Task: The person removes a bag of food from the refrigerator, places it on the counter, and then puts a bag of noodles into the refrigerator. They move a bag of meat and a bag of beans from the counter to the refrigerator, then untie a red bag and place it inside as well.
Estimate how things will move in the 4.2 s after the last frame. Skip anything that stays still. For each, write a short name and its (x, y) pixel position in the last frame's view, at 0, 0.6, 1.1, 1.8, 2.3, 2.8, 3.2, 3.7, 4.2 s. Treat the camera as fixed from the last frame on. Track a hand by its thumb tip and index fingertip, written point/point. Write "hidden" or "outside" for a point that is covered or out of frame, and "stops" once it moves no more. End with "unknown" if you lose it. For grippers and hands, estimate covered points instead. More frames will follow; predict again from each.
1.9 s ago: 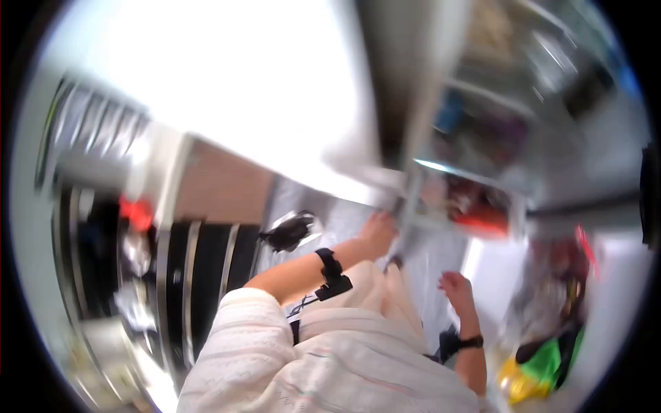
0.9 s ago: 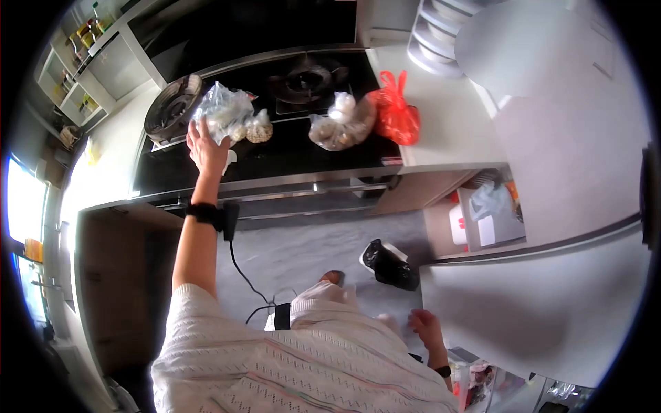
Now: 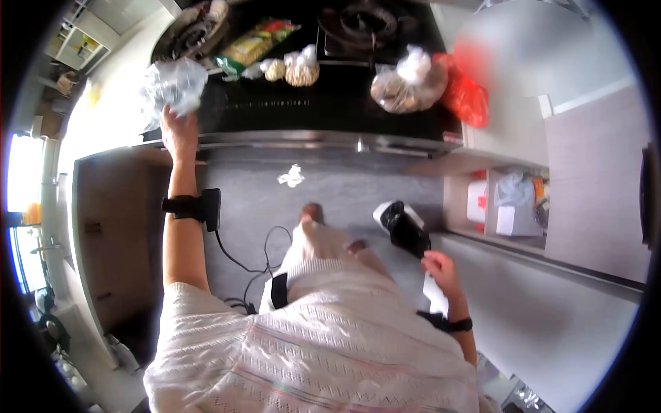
clear empty plastic bag: (174, 88) (184, 109) (157, 123) (168, 114) (168, 114) (168, 114) hidden hidden hidden
small knotted bag of white grains: (273, 70) (273, 70) (273, 70) (275, 71) (288, 56) (397, 175) (441, 335) (422, 394) (452, 384)
clear bag of beige beans: (302, 69) (302, 69) (302, 69) (297, 68) (323, 108) (383, 237) (420, 353) outside hidden
left hand: (196, 109)/(175, 100) (234, 121)/(238, 115) (179, 109)/(180, 99) (254, 71)/(264, 57) (283, 53)/(290, 54) (394, 186)/(400, 189) (434, 359)/(441, 353) (421, 406)/(421, 406) (452, 394)/(450, 394)
right hand: (425, 259)/(425, 253) (358, 246)/(361, 240) (367, 273)/(368, 267) (295, 64)/(297, 42) (327, 87)/(328, 91) (412, 234)/(405, 237) (440, 380)/(439, 367) outside unknown

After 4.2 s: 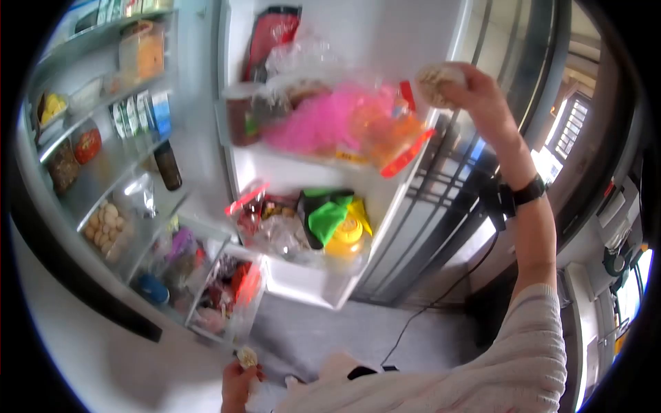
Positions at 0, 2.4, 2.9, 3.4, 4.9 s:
small knotted bag of white grains: (247, 357) (245, 333) (248, 352) (240, 363) (228, 333)
clear bag of beige beans: (440, 86) hidden hidden (248, 58) hidden
left hand: (253, 367)/(254, 360) (246, 339)/(247, 333) (251, 357)/(250, 352) (242, 369)/(241, 362) (227, 341)/(228, 335)
right hand: (442, 84)/(437, 69) outside outside (249, 39)/(254, 32) (339, 55)/(333, 47)

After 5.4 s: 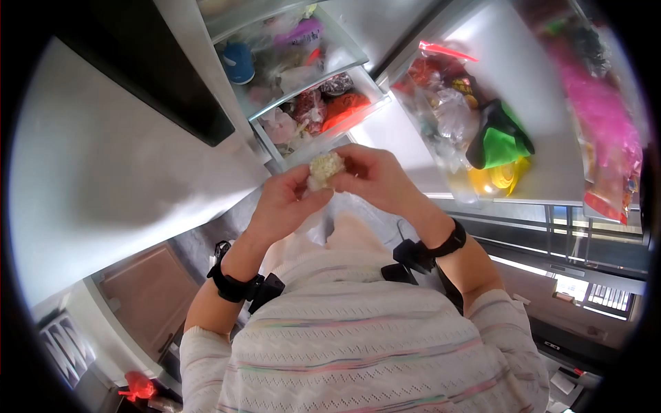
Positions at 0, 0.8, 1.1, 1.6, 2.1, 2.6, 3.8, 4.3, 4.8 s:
small knotted bag of white grains: (326, 168) (348, 166) (356, 151) (358, 141) (306, 139) (307, 133) (305, 136) hidden hidden
left hand: (326, 191)/(328, 174) (339, 175)/(339, 158) (345, 156)/(347, 153) (350, 148)/(348, 136) (300, 145)/(297, 141) (297, 130)/(300, 128) (295, 142)/(292, 141) (246, 265)/(246, 259) (199, 389)/(192, 388)
right hand: (338, 179)/(331, 155) (358, 154)/(351, 164) (369, 140)/(363, 154) (369, 130)/(364, 141) (388, 164)/(379, 164) (403, 175)/(395, 176) (390, 177)/(384, 177) (326, 202)/(319, 202) (283, 243)/(279, 242)

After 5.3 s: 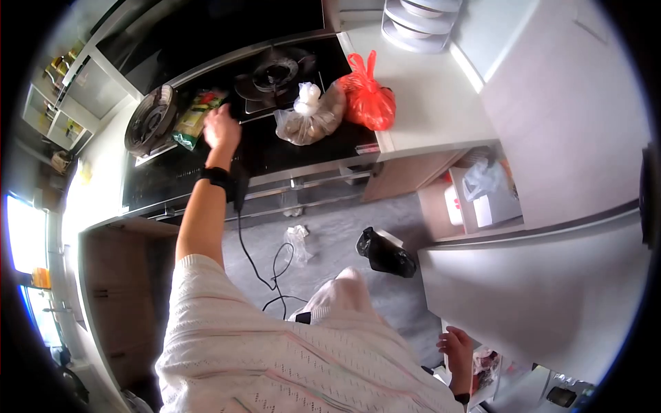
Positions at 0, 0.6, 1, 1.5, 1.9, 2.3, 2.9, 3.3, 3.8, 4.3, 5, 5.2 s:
green zip pouch of dried food: (198, 118) (190, 106) (318, 158) (495, 369) (491, 396) (490, 382) (481, 384) (465, 389) (429, 380) (392, 360) (337, 318) (338, 316)
left hand: (232, 119)/(227, 104) (181, 137)/(182, 138) (265, 217)/(268, 215) (446, 364)/(456, 355) (497, 387)/(505, 379) (493, 374)/(504, 369) (483, 375)/(488, 373) (468, 384)/(472, 383) (433, 372)/(429, 368) (389, 357)/(385, 357) (304, 256)/(293, 246) (298, 255)/(290, 253)
right hand: (451, 331)/(448, 326) (442, 312)/(438, 308) (466, 316)/(461, 308) (524, 384)/(523, 379) (503, 400)/(506, 395) (500, 388)/(503, 384) (486, 388)/(490, 384) (467, 391)/(469, 390) (439, 379)/(439, 379) (393, 360)/(396, 360) (343, 330)/(344, 330) (343, 329)/(344, 328)

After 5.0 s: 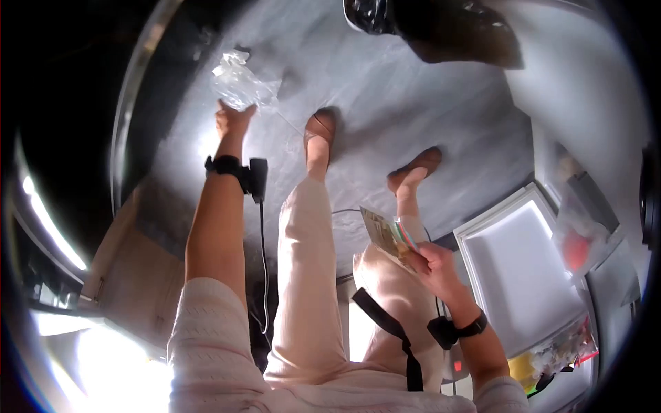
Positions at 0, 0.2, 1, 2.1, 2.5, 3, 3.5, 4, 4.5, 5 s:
clear empty plastic bag: (246, 87) (244, 88) (421, 238) (524, 342) (540, 352) hidden hidden hidden hidden hidden
green zip pouch of dried food: (389, 240) (390, 222) (550, 259) (538, 376) (556, 391) (560, 384) hidden hidden hidden hidden
left hand: (256, 103)/(225, 102) (253, 101)/(242, 108) (380, 282)/(408, 271) (516, 360)/(521, 335) (555, 349)/(551, 342) unknown
right hand: (410, 254)/(413, 252) (409, 240)/(410, 238) (549, 300)/(549, 281) (552, 366)/(547, 366) (563, 388)/(557, 385) (562, 387)/(556, 381) unknown

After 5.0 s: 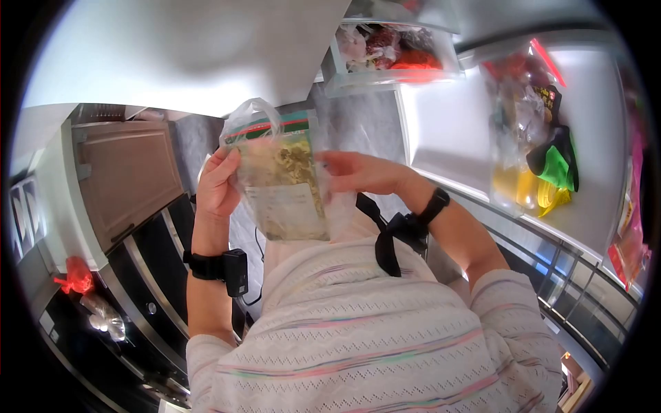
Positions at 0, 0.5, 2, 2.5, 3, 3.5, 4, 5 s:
clear empty plastic bag: (281, 170) (284, 154) (420, 130) (418, 72) (440, 64) (444, 69) (435, 40) (428, 12)
green zip pouch of dried food: (280, 176) (270, 159) (425, 132) (418, 72) (442, 66) (446, 71) (436, 41) (428, 11)
left hand: (236, 150)/(244, 140) (238, 150)/(241, 141) (413, 106)/(406, 91) (403, 55)/(400, 53) (414, 37)/(412, 28) (423, 46)/(421, 37) (406, 50)/(404, 50) (427, 35)/(430, 21)
right hand: (331, 184)/(312, 157) (352, 120)/(347, 118) (433, 129)/(431, 130) (436, 89)/(430, 89) (453, 82)/(452, 80) (457, 84)/(458, 83) (445, 49)/(444, 49) (427, 35)/(435, 29)

